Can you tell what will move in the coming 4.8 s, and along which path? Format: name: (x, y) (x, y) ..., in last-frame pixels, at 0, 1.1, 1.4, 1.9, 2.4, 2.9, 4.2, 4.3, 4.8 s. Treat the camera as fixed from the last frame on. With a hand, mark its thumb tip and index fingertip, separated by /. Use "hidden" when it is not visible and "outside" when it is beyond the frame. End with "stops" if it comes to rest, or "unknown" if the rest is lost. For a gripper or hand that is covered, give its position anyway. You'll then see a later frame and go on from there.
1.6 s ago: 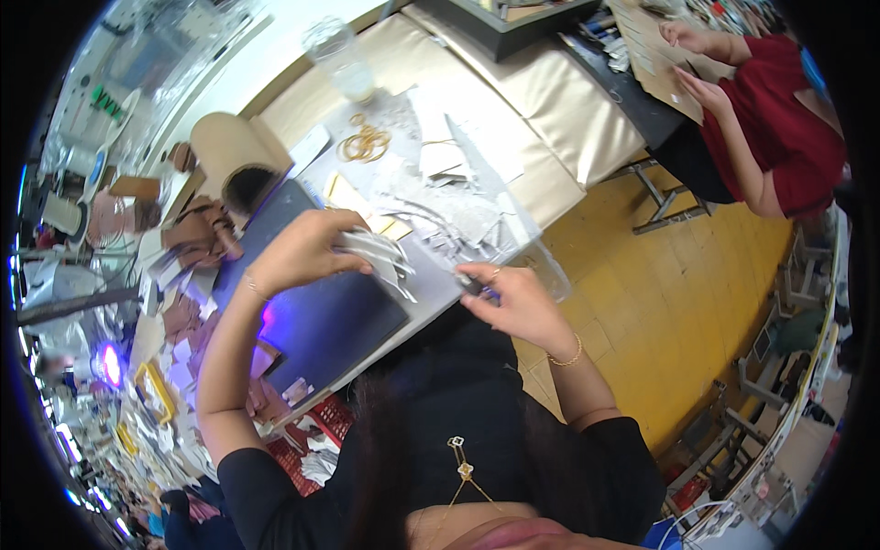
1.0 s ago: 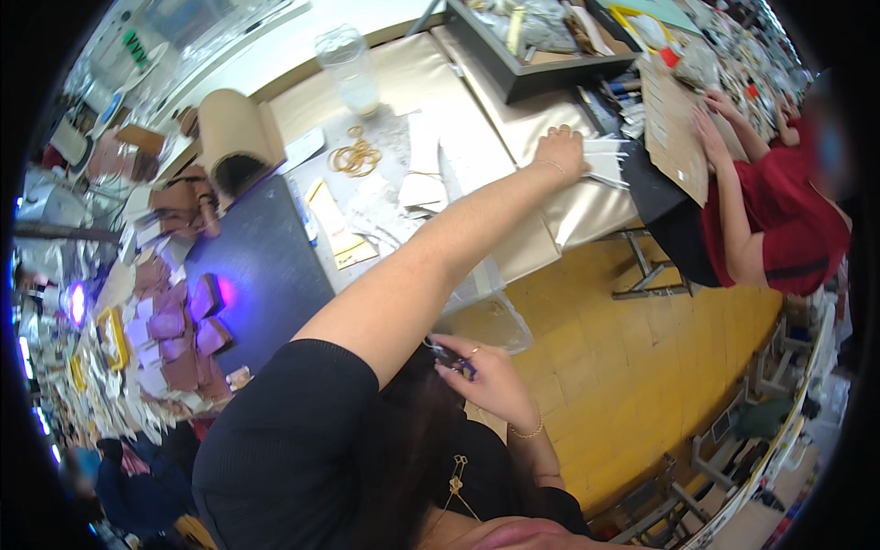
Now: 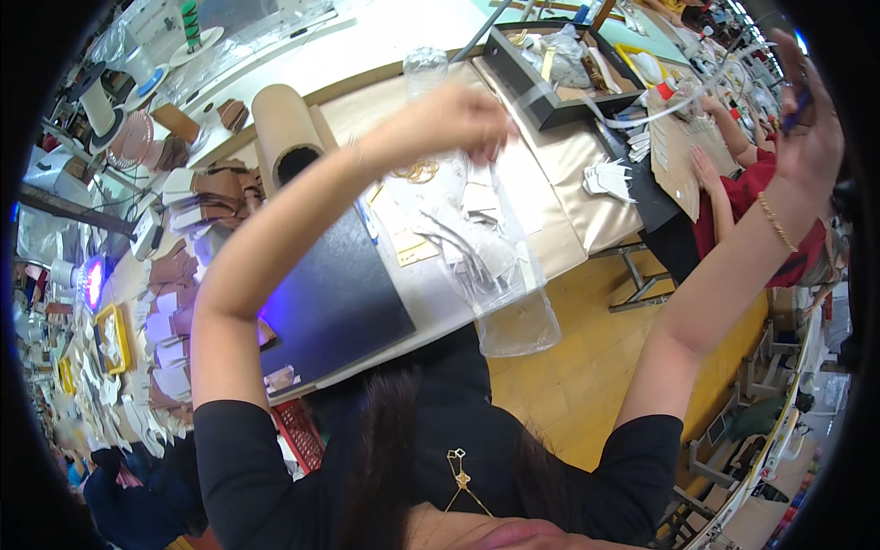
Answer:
dark thread snips: hidden (486, 156) (448, 150) stops
yellow card template: (399, 227) (399, 227) (399, 227) (399, 227) (399, 227) (399, 227) (269, 293) (264, 307) (258, 335)
thin marking pen: (366, 218) (366, 218) (366, 218) (366, 218) (366, 218) (374, 224) (305, 236) (291, 241) (209, 297)

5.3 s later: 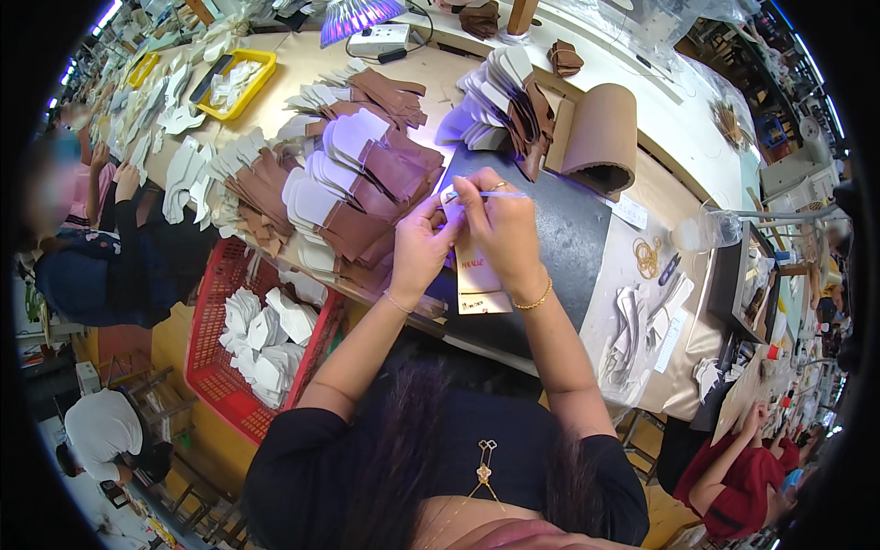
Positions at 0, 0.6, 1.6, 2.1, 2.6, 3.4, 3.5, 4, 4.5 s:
yellow card template: (476, 261) (521, 263) (650, 377) stops
thin marking pen: (492, 194) (555, 275) (652, 384) (659, 342) (627, 319) (578, 293) (576, 287) (590, 302) (573, 303)
stack of grey fabric pieces: (623, 337) (623, 337) (611, 328) (562, 312) (517, 296) (493, 284) (495, 284) (502, 277) (503, 278)
left hand: (460, 213)/(460, 192) (490, 220)/(490, 202) (623, 324)/(613, 306) (563, 335)/(561, 287) (519, 303)/(531, 285) (499, 302)/(503, 272) (502, 306)/(506, 273) (509, 295)/(517, 277) (499, 297)/(511, 271)
right hand: (458, 181)/(471, 192) (507, 247)/(523, 227) (615, 351)/(626, 345) (590, 320)/(609, 301) (569, 325)/(578, 314) (520, 305)/(540, 297) (522, 290)/(538, 286) (525, 328)/(542, 316) (511, 302)/(533, 292)

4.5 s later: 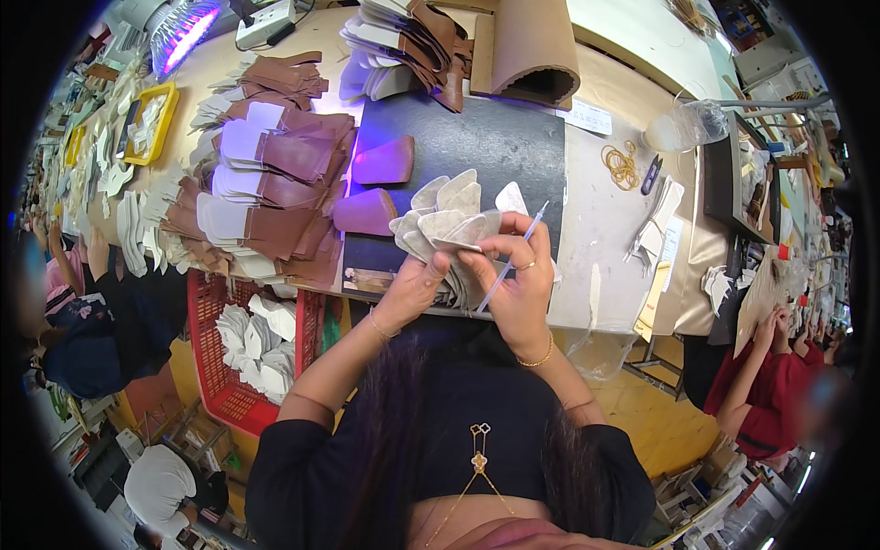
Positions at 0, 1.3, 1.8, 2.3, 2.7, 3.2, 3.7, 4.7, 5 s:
thin marking pen: (513, 257) (512, 263) (500, 269) (490, 279) (534, 295) (586, 275) (529, 243) (561, 198) (568, 188)
stack of grey fabric pieces: (447, 231) (448, 250) (438, 252) (422, 253) (425, 246) (426, 239) (348, 243) (395, 254) (396, 250)
left hand: (440, 258)/(459, 219) (448, 263)/(468, 230) (398, 256)/(466, 225) (387, 241)/(456, 218) (443, 260)/(454, 224) (453, 268)/(460, 227) (381, 260)/(383, 222) (416, 262)/(442, 237) (421, 259)/(437, 228)
right hand: (459, 258)/(479, 242) (465, 252)/(479, 222) (460, 273)/(475, 253) (459, 285)/(460, 259) (496, 284)/(507, 261) (551, 271)/(556, 257) (489, 253)/(496, 227) (550, 304)/(550, 272) (536, 202)/(547, 170)

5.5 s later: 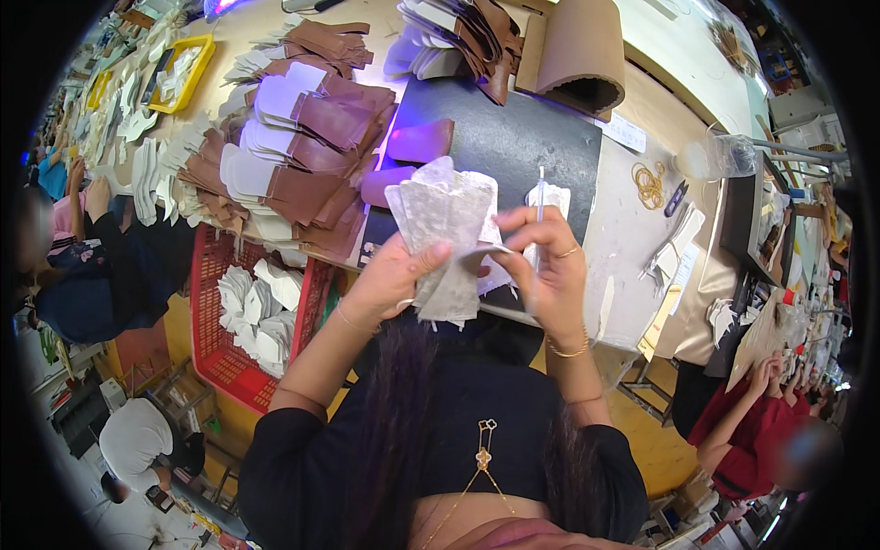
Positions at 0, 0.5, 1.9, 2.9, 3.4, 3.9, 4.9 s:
thin marking pen: (539, 220) (520, 205) (495, 257) (482, 211) (659, 278) (589, 213) (557, 215)
stack of grey fabric pieces: (440, 234) (395, 220) (454, 266) (431, 239) (464, 244) (477, 237) (496, 202)
left hand: (445, 243)/(463, 216) (408, 226)/(420, 199) (460, 286)/(482, 241) (432, 247)/(448, 219) (465, 238)/(473, 213) (444, 227)/(439, 218) (468, 239)/(458, 218)
right hand: (486, 259)/(507, 240) (490, 193)/(507, 168) (463, 275)/(468, 265) (441, 240)/(446, 194) (635, 256)/(646, 239) (536, 241)/(571, 222) (542, 242)/(556, 197)

